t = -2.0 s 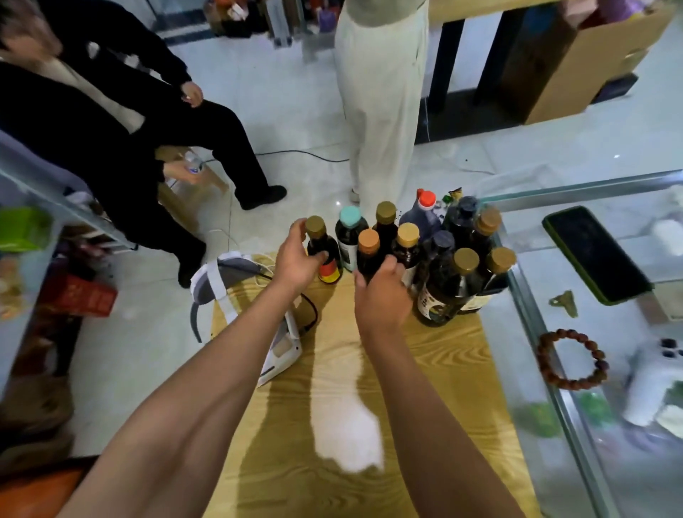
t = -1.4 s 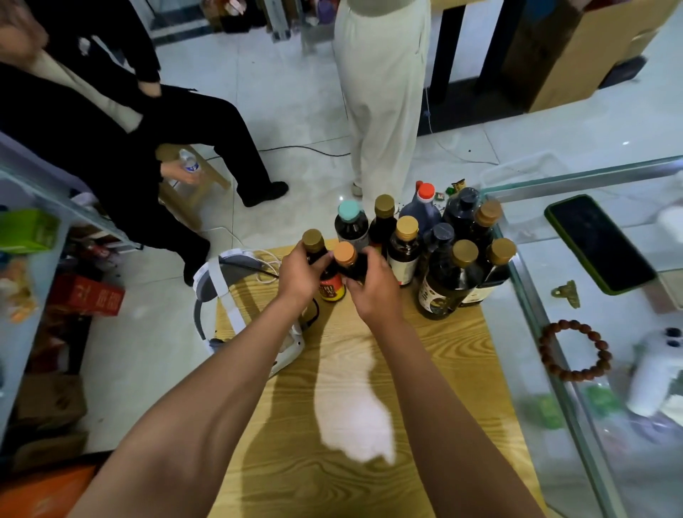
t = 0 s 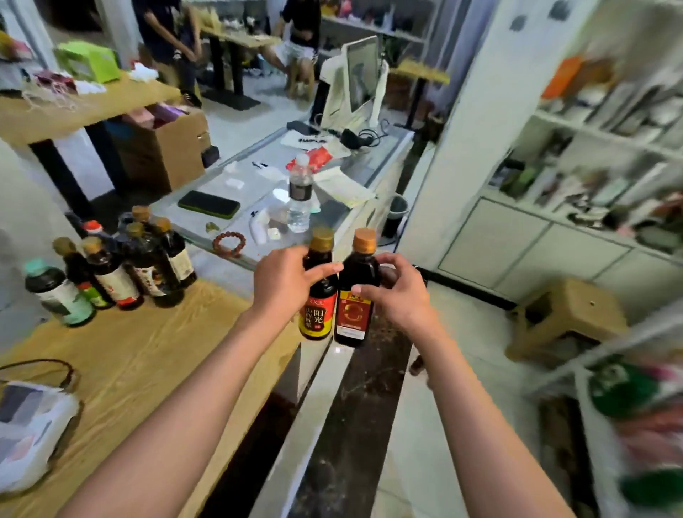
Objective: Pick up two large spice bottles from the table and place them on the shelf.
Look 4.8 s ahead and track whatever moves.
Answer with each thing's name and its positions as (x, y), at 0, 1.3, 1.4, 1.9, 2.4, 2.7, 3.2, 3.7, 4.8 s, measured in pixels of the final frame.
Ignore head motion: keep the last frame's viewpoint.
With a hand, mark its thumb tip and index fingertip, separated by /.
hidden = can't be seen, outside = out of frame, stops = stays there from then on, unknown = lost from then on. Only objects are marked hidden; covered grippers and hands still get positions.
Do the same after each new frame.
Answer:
dark bottle with red and yellow label: (318, 290) outside outside outside outside outside outside outside outside
orange-capped bottle with maroon label: (356, 293) outside outside outside outside outside outside outside outside
left hand: (345, 261)/(316, 265) outside outside outside outside outside outside outside outside
right hand: (355, 291)/(371, 262) outside outside outside outside outside outside outside outside

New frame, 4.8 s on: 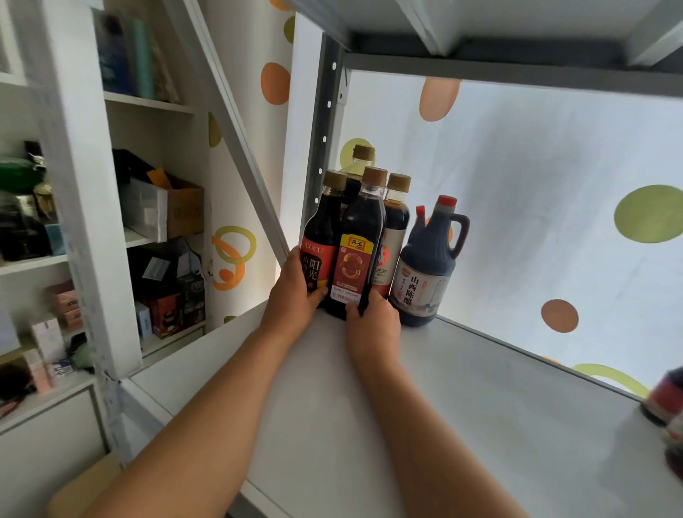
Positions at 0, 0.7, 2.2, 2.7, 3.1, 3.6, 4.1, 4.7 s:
dark bottle with red and yellow label: (321, 240) (315, 255) stops
left hand: (330, 284)/(304, 245) (312, 428)/(306, 436) unknown
right hand: (354, 304)/(361, 300) (354, 425)/(364, 410) unknown

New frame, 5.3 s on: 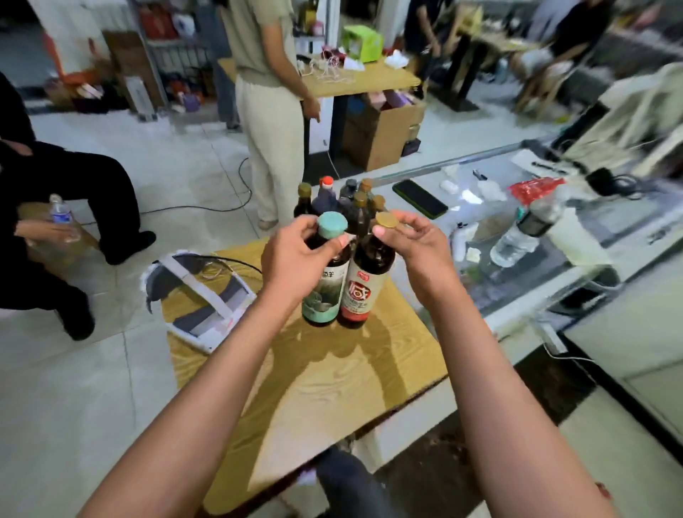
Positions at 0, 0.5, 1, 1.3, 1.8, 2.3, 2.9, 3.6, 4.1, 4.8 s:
teal-capped bottle with pale green label: (327, 272) (598, 415) outside outside hidden hidden hidden hidden hidden hidden
gold-capped bottle with white and red label: (366, 273) (635, 430) outside outside hidden hidden hidden hidden hidden hidden
left hand: (350, 237)/(331, 223) outside/(678, 361) outside unknown
right hand: (375, 235)/(382, 218) outside outside unknown

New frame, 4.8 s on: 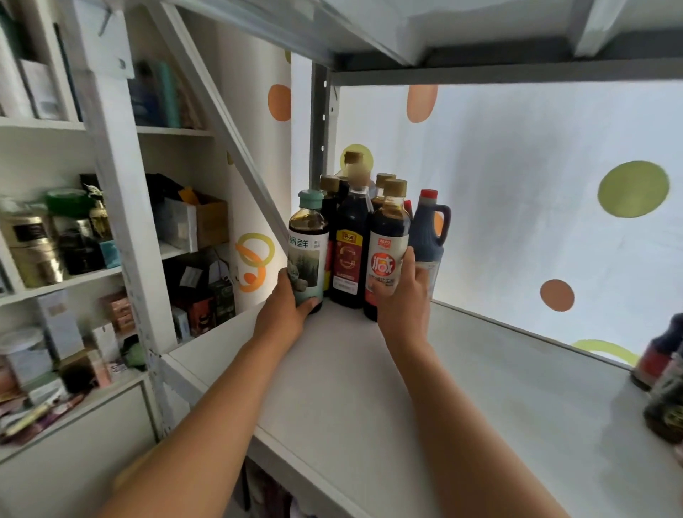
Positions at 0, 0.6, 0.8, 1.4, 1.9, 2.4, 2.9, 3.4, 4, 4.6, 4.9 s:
left hand: (317, 298)/(294, 267) (309, 318)/(272, 293) (310, 348)/(295, 329) outside/(325, 487) unknown
right hand: (371, 280)/(404, 250) (378, 318)/(413, 284) (383, 349)/(388, 347) outside/(378, 484) unknown

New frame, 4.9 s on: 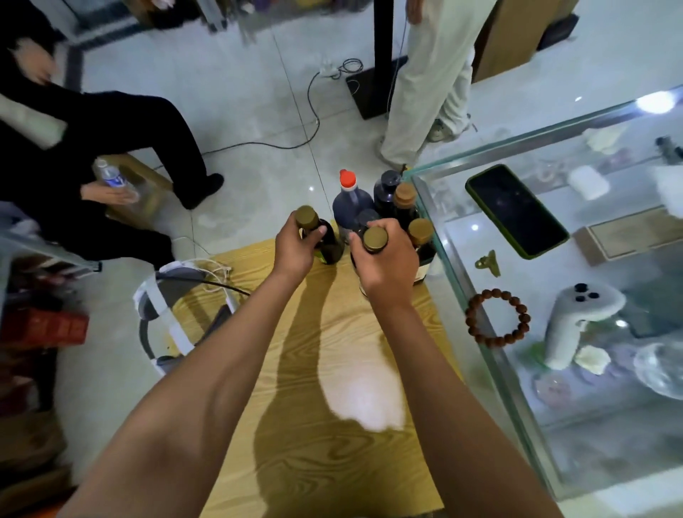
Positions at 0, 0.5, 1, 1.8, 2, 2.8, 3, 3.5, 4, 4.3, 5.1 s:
slim dark bottle with bright green label: (321, 237) (311, 330) outside hidden hidden hidden hidden hidden hidden hidden hidden
large dark bottle with white and navy label: (371, 260) (376, 345) outside hidden hidden hidden hidden hidden hidden hidden hidden
left hand: (323, 229)/(313, 221) (313, 325)/(305, 308) outside unknown
right hand: (354, 231)/(370, 231) (363, 323)/(369, 321) outside unknown

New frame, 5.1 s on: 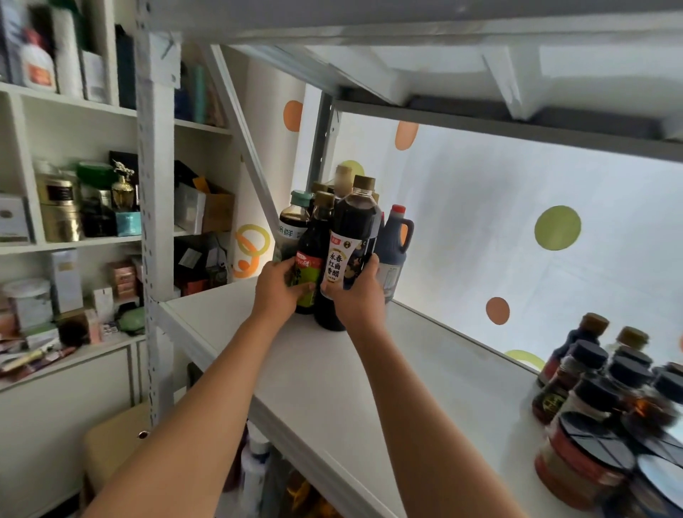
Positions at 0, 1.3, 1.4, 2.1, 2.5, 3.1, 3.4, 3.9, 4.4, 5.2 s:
left hand: (316, 284)/(305, 263) (321, 351)/(306, 341) (330, 372)/(311, 368) outside unknown
right hand: (325, 284)/(364, 258) (340, 354)/(348, 352) (343, 373)/(348, 367) outside unknown

